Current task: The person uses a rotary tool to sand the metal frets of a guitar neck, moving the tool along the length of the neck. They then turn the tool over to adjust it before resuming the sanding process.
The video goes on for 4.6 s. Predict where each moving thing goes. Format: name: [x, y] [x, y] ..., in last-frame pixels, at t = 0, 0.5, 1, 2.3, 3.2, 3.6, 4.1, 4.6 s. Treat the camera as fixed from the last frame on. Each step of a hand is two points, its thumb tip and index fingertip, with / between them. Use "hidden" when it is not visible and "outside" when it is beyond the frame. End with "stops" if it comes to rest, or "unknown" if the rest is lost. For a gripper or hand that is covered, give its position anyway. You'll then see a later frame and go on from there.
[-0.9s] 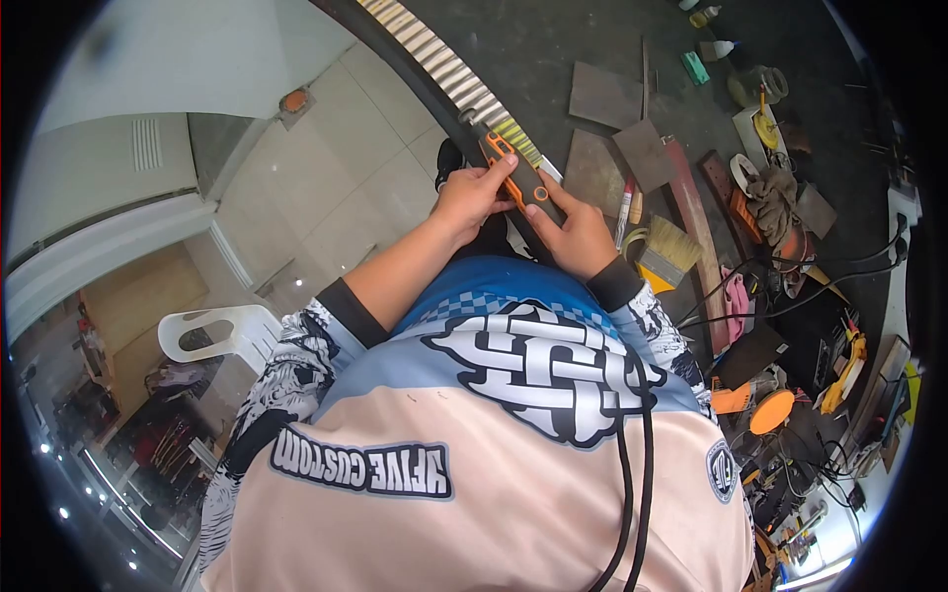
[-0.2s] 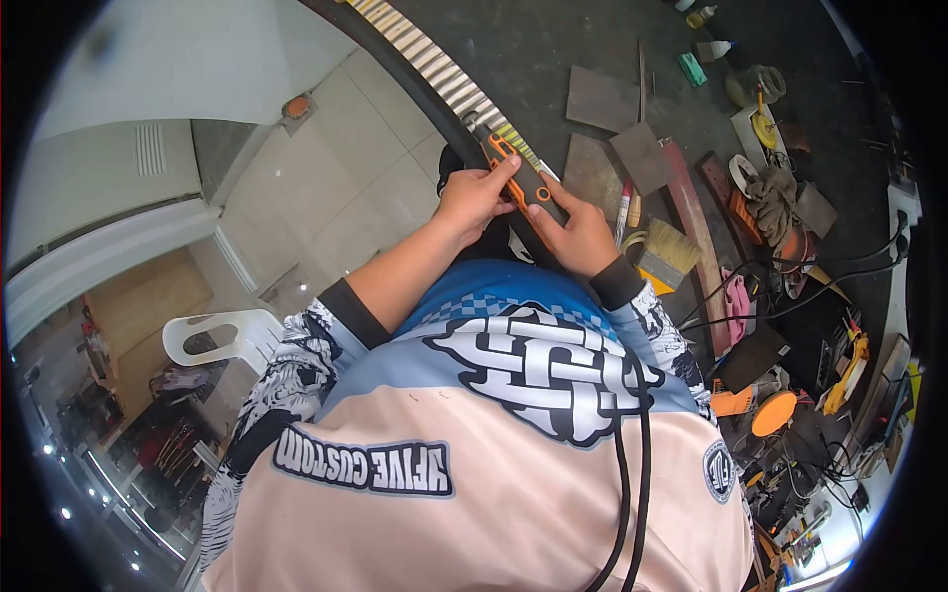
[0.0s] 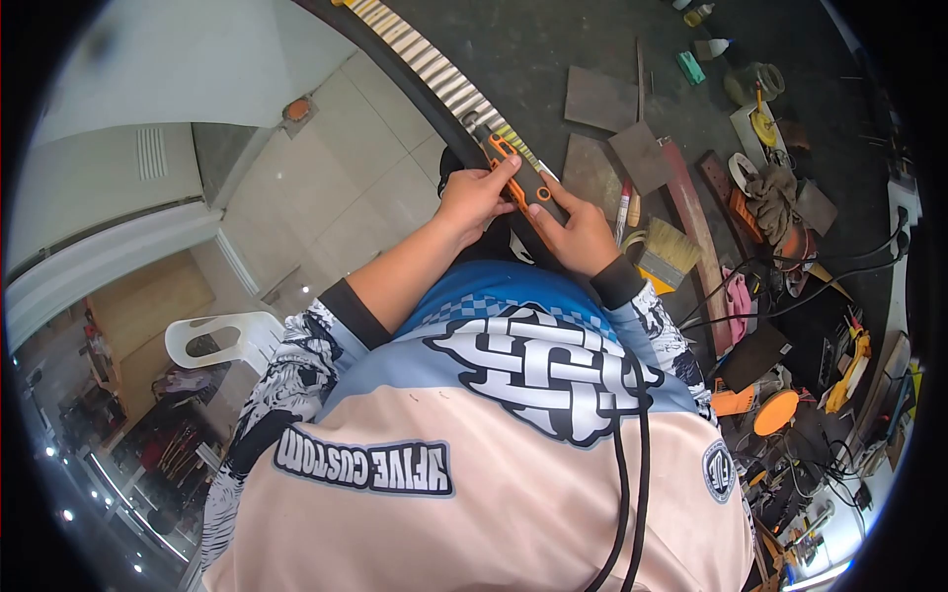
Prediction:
gray and orange rotary tool: [523, 178] [529, 175] [532, 173] [547, 166] [526, 201] [525, 197] stops
left hand: [516, 156]/[514, 182] [522, 152]/[518, 180] [527, 150]/[522, 177] [541, 142]/[532, 167] [516, 182]/[521, 199] [514, 178]/[524, 195] stops
right hand: [533, 210]/[544, 175] [539, 207]/[550, 171] [543, 204]/[552, 171] [553, 193]/[561, 162] [539, 240]/[549, 192] [535, 237]/[547, 191] [539, 232]/[550, 189] [540, 231]/[552, 189]

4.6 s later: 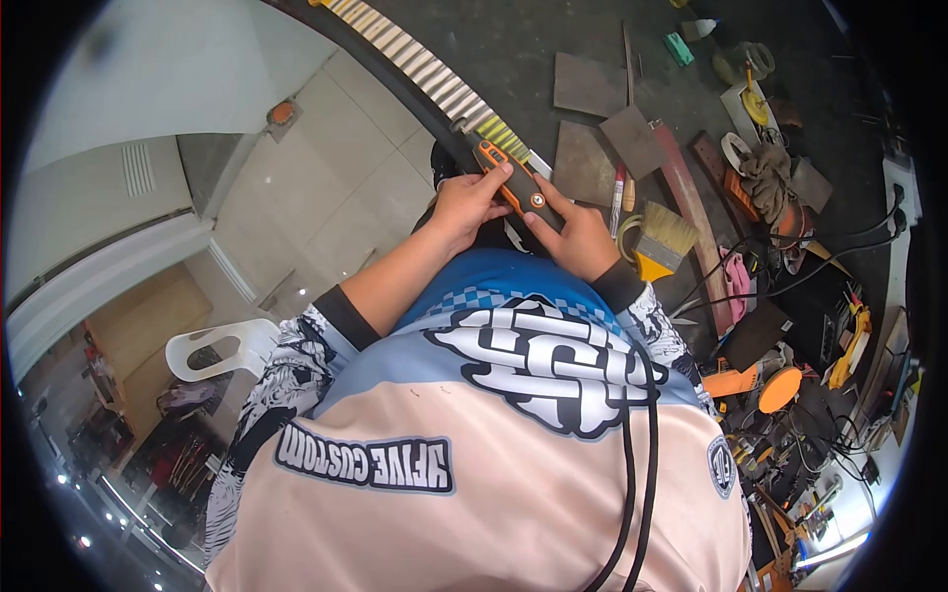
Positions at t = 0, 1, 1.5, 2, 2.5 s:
gray and orange rotary tool: [517, 182] [523, 178] [527, 176] [530, 173] [534, 171]
left hand: [504, 163]/[512, 181] [512, 158]/[516, 180] [516, 156]/[518, 179] [520, 152]/[520, 175] [525, 151]/[523, 175]
right hand: [529, 220]/[538, 177] [535, 213]/[544, 171] [538, 212]/[548, 169] [542, 208]/[552, 166] [545, 207]/[555, 170]

